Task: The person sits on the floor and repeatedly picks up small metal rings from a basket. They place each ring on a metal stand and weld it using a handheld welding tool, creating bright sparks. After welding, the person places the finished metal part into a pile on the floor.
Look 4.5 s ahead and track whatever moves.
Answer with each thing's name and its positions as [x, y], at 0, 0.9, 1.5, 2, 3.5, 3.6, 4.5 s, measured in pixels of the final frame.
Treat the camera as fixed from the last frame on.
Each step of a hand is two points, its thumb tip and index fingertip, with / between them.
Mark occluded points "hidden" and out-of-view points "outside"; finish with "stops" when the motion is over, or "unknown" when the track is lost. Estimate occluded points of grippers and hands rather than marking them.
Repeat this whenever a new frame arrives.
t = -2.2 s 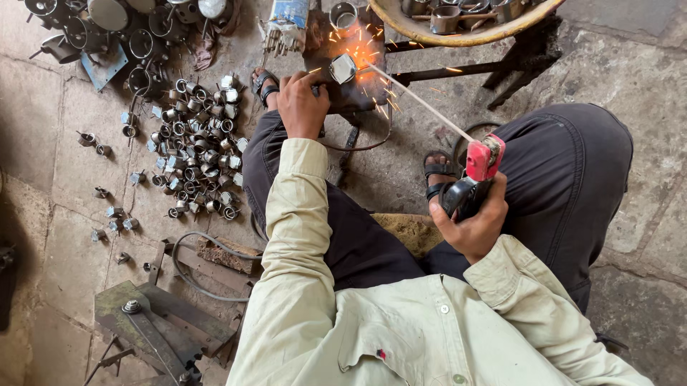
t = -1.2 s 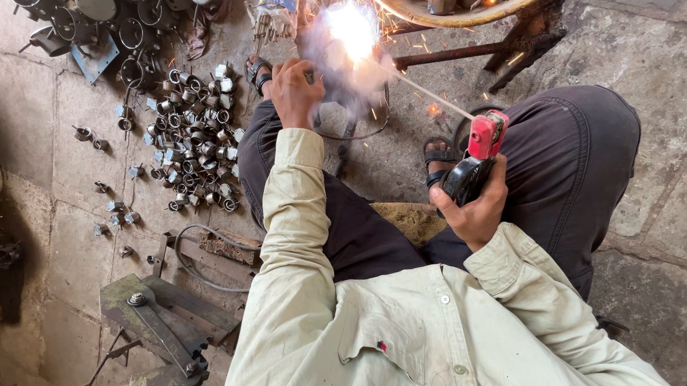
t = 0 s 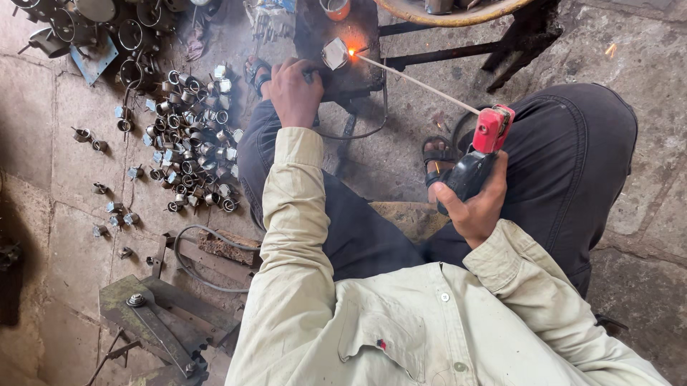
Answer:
red and black welding electrode holder with rod: [483, 151] [482, 149] [495, 144] [486, 148] [504, 160] [505, 159] [607, 153]
metal ring with hexagonal cap and pins: [336, 54] [336, 54] [334, 54] [334, 47] [359, 58] [344, 65] hidden
left hand: [315, 75]/[319, 68] [315, 73]/[317, 70] [315, 73]/[313, 66] [313, 67]/[313, 59] [337, 81]/[337, 76] [321, 70]/[320, 70] [214, 104]/[185, 102]
right hand: [437, 184]/[474, 154] [439, 185]/[473, 155] [446, 179]/[484, 145] [432, 179]/[475, 144] [447, 185]/[498, 149] [447, 186]/[499, 147] [526, 177]/[597, 140]

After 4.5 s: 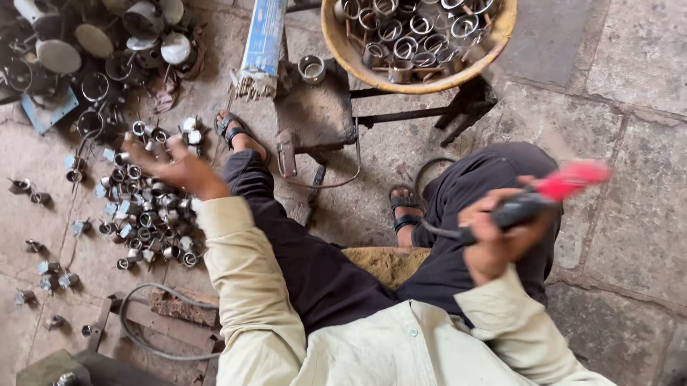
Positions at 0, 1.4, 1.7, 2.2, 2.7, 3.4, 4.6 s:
red and black welding electrode holder with rod: [537, 197] [624, 182] [619, 189] [580, 220] [554, 226] [479, 210] [441, 209]
metal ring with hexagonal cap and pins: hidden outside outside [311, 121] [312, 120] [315, 120] [320, 118]
left hand: [186, 145]/[157, 142] outside [363, 12]/outside [295, 121]/[289, 121] [297, 115]/[293, 116] [289, 129]/[288, 124] [295, 129]/[298, 125]
right hand: [477, 217]/[528, 186] [578, 205]/[601, 167] [566, 210]/[597, 173] [515, 237]/[567, 201] [489, 242]/[541, 211] [432, 235]/[471, 209] [407, 235]/[446, 192]

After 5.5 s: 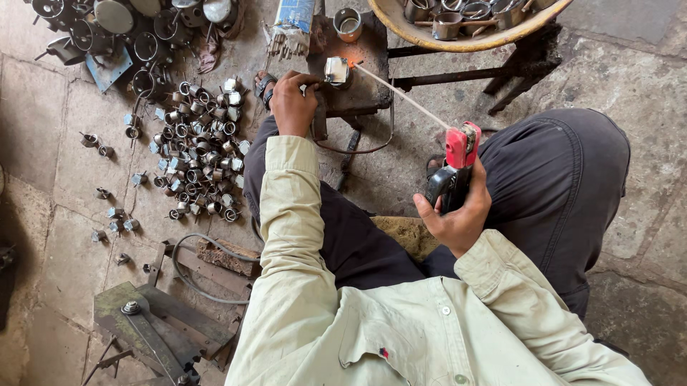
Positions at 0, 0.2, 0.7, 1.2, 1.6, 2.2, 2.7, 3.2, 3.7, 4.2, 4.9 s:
red and black welding electrode holder with rod: [456, 168] [456, 168] [456, 169] [451, 170] [450, 169] [460, 168] [457, 168] [456, 166] [454, 166] [466, 165] [478, 165]
metal ring with hexagonal cap and pins: [336, 71] [338, 72] [339, 72] [336, 70] [335, 70] [335, 71] [335, 72] [336, 71] [335, 72] [336, 71] [309, 66]
left hand: [313, 85]/[316, 81] [315, 86]/[319, 82] [314, 86]/[317, 82] [313, 86]/[316, 82] [311, 85]/[315, 81] [312, 86]/[316, 82] [312, 85]/[316, 82] [312, 86]/[316, 81] [313, 86]/[316, 83] [313, 87]/[314, 80] [288, 72]/[288, 65]
right hand: [419, 196]/[466, 149] [417, 196]/[464, 148] [418, 195]/[463, 149] [415, 197]/[459, 150] [415, 197]/[459, 149] [420, 195]/[468, 150] [418, 197]/[462, 150] [416, 195]/[461, 149] [416, 194]/[460, 148] [423, 193]/[472, 150] [429, 193]/[485, 156]

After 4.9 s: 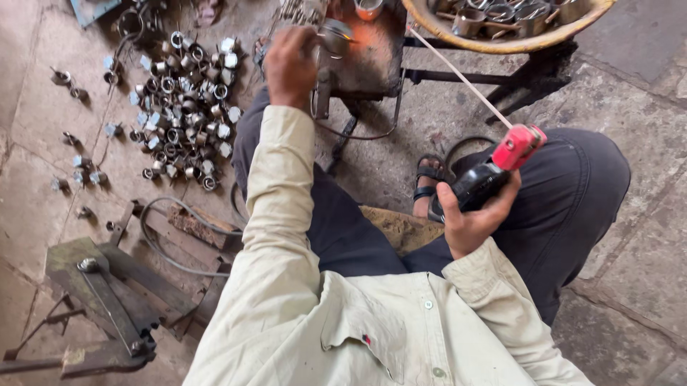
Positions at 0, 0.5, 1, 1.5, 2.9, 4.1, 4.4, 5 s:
red and black welding electrode holder with rod: [497, 167] [519, 171] outside outside [571, 250] [496, 200] [490, 198] [478, 202]
metal ring with hexagonal cap and pins: hidden hidden hidden hidden [346, 105] [368, 85] stops
left hand: [311, 41]/[311, 34] [185, 58]/[186, 51] [450, 19]/outside outside [329, 102]/[333, 88] [342, 95]/[345, 88] [343, 92]/[347, 87] [344, 89]/[348, 84]
right hand: [443, 188]/[505, 159] [462, 190]/[522, 164] [623, 193]/outside [628, 180]/outside [500, 247]/[562, 240] [448, 221]/[507, 185] [446, 221]/[505, 184] [440, 224]/[490, 179]

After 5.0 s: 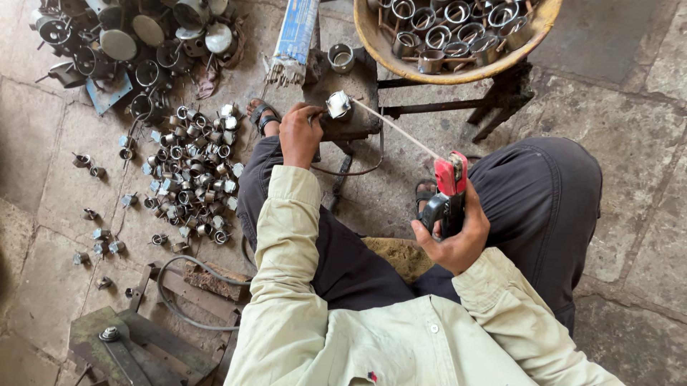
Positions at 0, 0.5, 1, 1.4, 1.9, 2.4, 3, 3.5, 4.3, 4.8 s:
red and black welding electrode holder with rod: [449, 194] [450, 196] [445, 195] [430, 204] [459, 183] [463, 182] [455, 184] [454, 183] [486, 177] [508, 170]
metal ring with hexagonal cap and pins: [338, 105] [339, 103] [341, 105] [341, 103] [339, 102] [338, 101] [340, 100] [339, 100] [345, 100] [320, 68]
left hand: [317, 114]/[320, 109] [319, 114]/[321, 109] [320, 114]/[322, 109] [321, 113]/[325, 110] [320, 113]/[323, 109] [319, 112]/[321, 109] [320, 112]/[323, 109] [320, 111]/[322, 108] [324, 111]/[324, 109] [305, 66]/[308, 61]
right hand: [417, 222]/[456, 170] [418, 221]/[461, 171] [414, 221]/[455, 171] [405, 226]/[442, 176] [422, 213]/[462, 172] [425, 211]/[465, 171] [419, 214]/[459, 166] [418, 212]/[457, 166] [442, 205]/[484, 171] [460, 196]/[499, 165]

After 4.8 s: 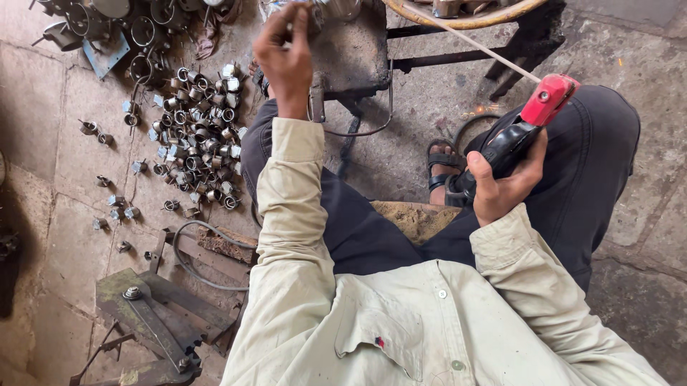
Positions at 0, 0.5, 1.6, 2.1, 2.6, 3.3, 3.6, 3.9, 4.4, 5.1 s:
red and black welding electrode holder with rod: [528, 124] [528, 127] [577, 147] outside [666, 120] [540, 126] [492, 129] [510, 134] [500, 115] [489, 102]
metal ring with hexagonal cap and pins: [319, 13] outside hidden hidden hidden hidden hidden hidden hidden hidden
metal ring with hexagonal cap and pins: hidden hidden hidden hidden outside [231, 136] [197, 129] [268, 62] [344, 59] [347, 56]
left hand: [302, 11]/[305, 5] outside [241, 52]/[224, 22] outside outside [217, 131]/[211, 130] [179, 128]/[164, 125] [243, 51]/[238, 47] [328, 60]/[324, 58] [328, 69]/[323, 64]
right hand: [473, 155]/[518, 120] [475, 159]/[515, 126] [515, 167]/[590, 130] [625, 146]/outside [596, 144]/[664, 106] [470, 147]/[551, 126] [437, 164]/[502, 111] [453, 163]/[520, 119] [450, 147]/[504, 107] [442, 137]/[489, 94]

